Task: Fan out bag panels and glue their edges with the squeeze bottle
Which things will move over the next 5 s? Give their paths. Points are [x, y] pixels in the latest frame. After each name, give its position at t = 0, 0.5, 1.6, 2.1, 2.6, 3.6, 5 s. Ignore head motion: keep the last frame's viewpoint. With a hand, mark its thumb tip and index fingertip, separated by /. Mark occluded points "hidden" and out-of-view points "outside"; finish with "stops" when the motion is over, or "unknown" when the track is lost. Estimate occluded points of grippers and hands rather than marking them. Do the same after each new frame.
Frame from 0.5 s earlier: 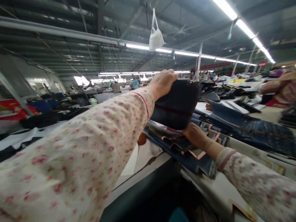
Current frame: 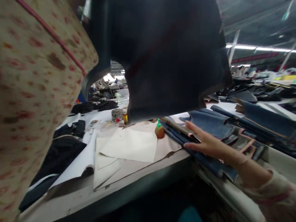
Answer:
blue panel with maroon stripe: [171, 114] [116, 135] [140, 142] stops
blue and olive panel with pink trim: [208, 126] [208, 126] [207, 120] [180, 118] [121, 113] [132, 144] [129, 146]
right hand: [188, 139]/[186, 121] [126, 163]/[118, 168] [191, 150]/[186, 142] unknown

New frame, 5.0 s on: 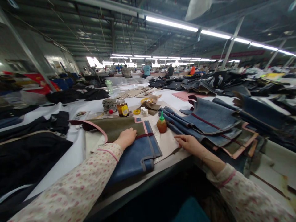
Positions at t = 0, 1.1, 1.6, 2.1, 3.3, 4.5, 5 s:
blue and olive panel with pink trim: [127, 143] [149, 145] stops
blue panel with maroon stripe: [210, 120] [215, 117] [214, 113] [211, 90] [123, 143] [121, 152] [121, 152]
left hand: [136, 134]/[134, 134] [196, 106]/[194, 108] unknown
right hand: [176, 140]/[173, 139] [189, 126]/[189, 125] unknown

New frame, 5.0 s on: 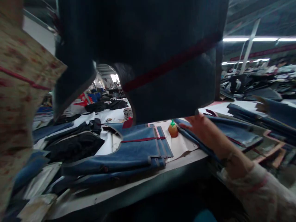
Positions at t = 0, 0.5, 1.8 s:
blue panel with maroon stripe: hidden [125, 102] [136, 143]
right hand: [198, 110]/[184, 104] [119, 139]/[112, 153] [177, 158]/[173, 156]

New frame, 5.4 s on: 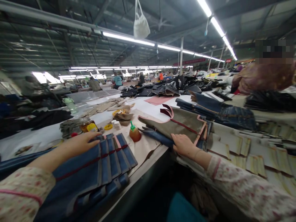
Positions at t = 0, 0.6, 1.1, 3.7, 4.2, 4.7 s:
olive panel with pink trim: [183, 125] [198, 83] [190, 105] [56, 188] [66, 183] [79, 176]
blue and olive panel with pink trim: hidden [182, 133] [182, 133] [182, 133] [182, 133] [178, 122]
right hand: [175, 143]/[172, 136] [207, 54]/[210, 57] [188, 86]/[188, 87] outside [163, 163]/[159, 156] [194, 112]/[189, 110]

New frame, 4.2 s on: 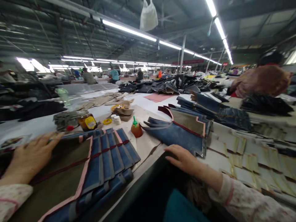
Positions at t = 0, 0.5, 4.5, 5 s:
olive panel with pink trim: [61, 184] [74, 185] stops
blue and olive panel with pink trim: [185, 129] [183, 119] [48, 189] [48, 189]
right hand: [167, 159]/[163, 153] [200, 109]/[194, 107] unknown

